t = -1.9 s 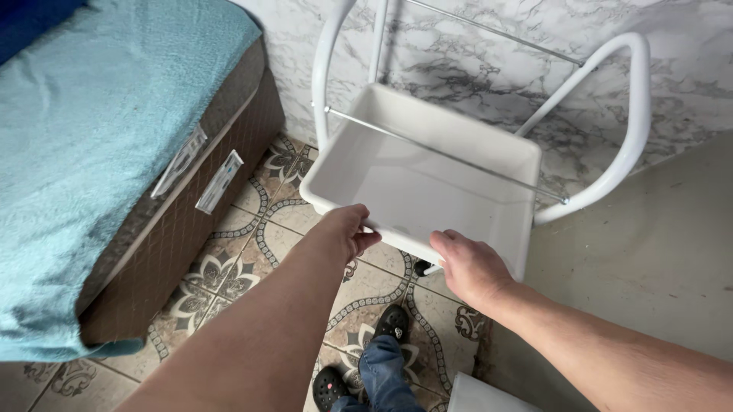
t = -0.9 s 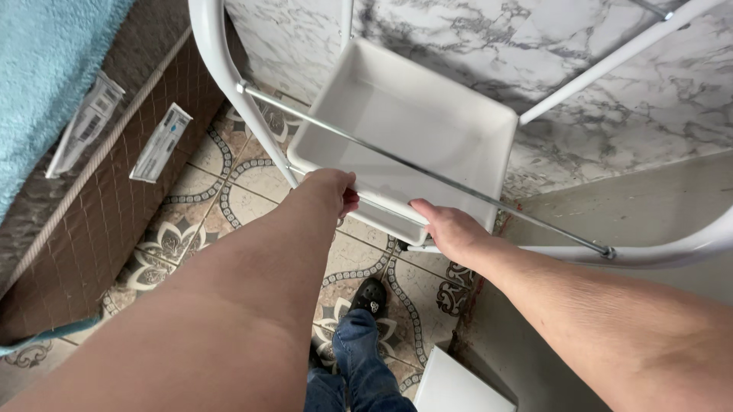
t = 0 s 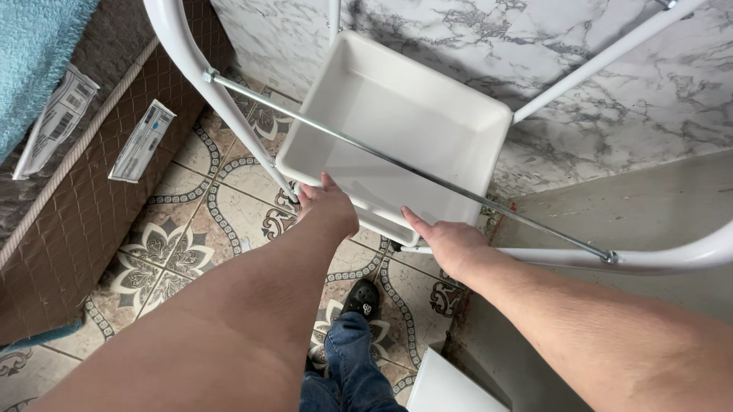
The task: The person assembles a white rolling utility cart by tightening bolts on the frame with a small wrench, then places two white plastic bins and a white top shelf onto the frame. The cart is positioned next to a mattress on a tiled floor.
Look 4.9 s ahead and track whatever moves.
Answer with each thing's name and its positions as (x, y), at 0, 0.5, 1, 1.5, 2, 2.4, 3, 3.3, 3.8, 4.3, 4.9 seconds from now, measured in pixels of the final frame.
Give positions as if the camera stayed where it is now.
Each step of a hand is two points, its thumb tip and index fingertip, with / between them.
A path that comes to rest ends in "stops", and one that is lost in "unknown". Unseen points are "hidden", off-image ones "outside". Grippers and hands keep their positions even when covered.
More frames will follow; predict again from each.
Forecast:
flat white shelf panel: (452, 389) (452, 389) (452, 389) (452, 389) (452, 389) (452, 389) (452, 389) (452, 389) (539, 363) (549, 375) (487, 383)
left hand: (340, 232)/(320, 175) (332, 232)/(326, 179) (356, 275)/(357, 232) outside/(426, 363) outside outside outside outside outside outside outside
right hand: (443, 245)/(405, 210) (439, 239)/(411, 215) (461, 328)/(454, 293) outside/(519, 386) outside outside outside outside outside outside outside

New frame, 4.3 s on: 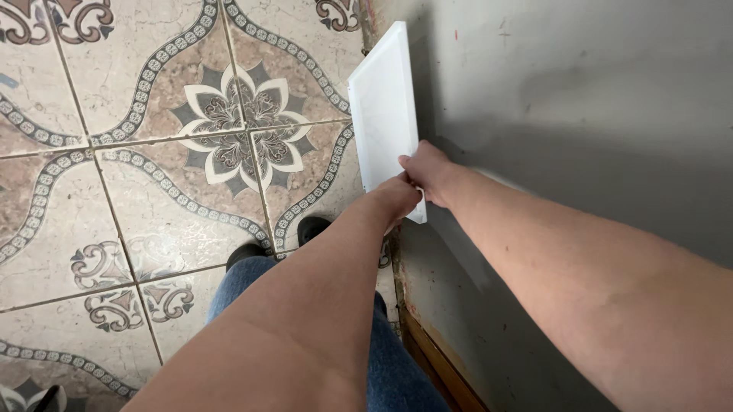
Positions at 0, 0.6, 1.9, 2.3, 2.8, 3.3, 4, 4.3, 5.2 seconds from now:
flat white shelf panel: (386, 118) (287, 152) hidden hidden hidden hidden hidden hidden hidden
left hand: (417, 194)/(421, 177) (310, 251)/(300, 223) unknown
right hand: (403, 159)/(408, 158) (299, 173)/(299, 168) unknown

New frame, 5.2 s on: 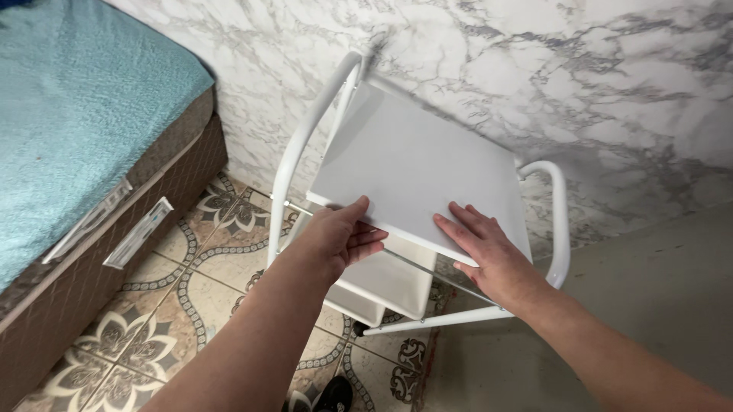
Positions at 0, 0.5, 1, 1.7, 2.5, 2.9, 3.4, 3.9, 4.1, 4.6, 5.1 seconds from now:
flat white shelf panel: (421, 172) (418, 169) (426, 174) (431, 172) (464, 218) stops
white rolling cart frame: (407, 212) (407, 212) (407, 212) (407, 212) (409, 228) (420, 232) (424, 254) (424, 257) (427, 256) (428, 250) (429, 248)
left hand: (364, 198)/(371, 218) (350, 201)/(361, 225) (338, 209)/(344, 234) (306, 185)/(313, 196) (299, 187)/(295, 192) (293, 179)/(304, 195) (306, 241)/(298, 229) (305, 246)/(296, 223) (308, 246)/(296, 222) (305, 233)/(294, 213) (304, 235)/(294, 205)
right hand: (456, 268)/(433, 216) (438, 271)/(426, 225) (436, 276)/(421, 232) (446, 270)/(425, 227) (568, 337)/(591, 289) (584, 359)/(601, 295) (585, 357)/(605, 294) (582, 353)/(599, 291) (582, 349)/(605, 289) (583, 341)/(603, 278) (575, 334)/(596, 275)

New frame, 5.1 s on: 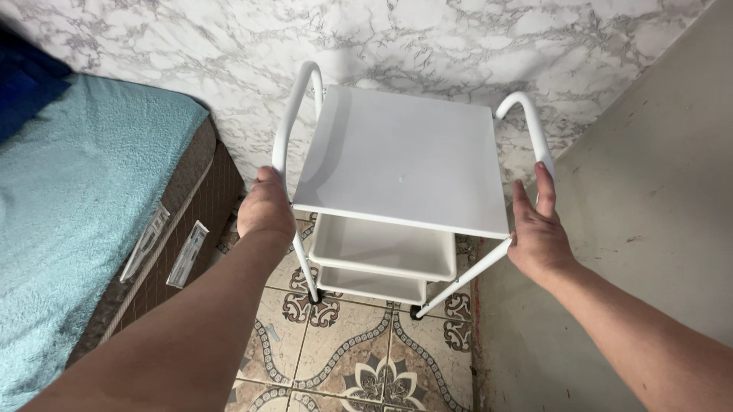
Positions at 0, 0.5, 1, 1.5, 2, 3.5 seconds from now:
white rolling cart frame: (395, 204) (395, 200) (391, 195) (394, 209) (384, 203) (376, 227)
left hand: (278, 208)/(264, 185) (283, 197)/(268, 179) (269, 164)/(288, 182) (296, 190)/(285, 173) (303, 228)/(290, 208) (335, 295)/(341, 286)
right hand: (519, 235)/(520, 179) (522, 236)/(522, 179) (523, 225)/(520, 173) (502, 248)/(510, 200) (468, 281)/(474, 252) (444, 296)/(449, 270)

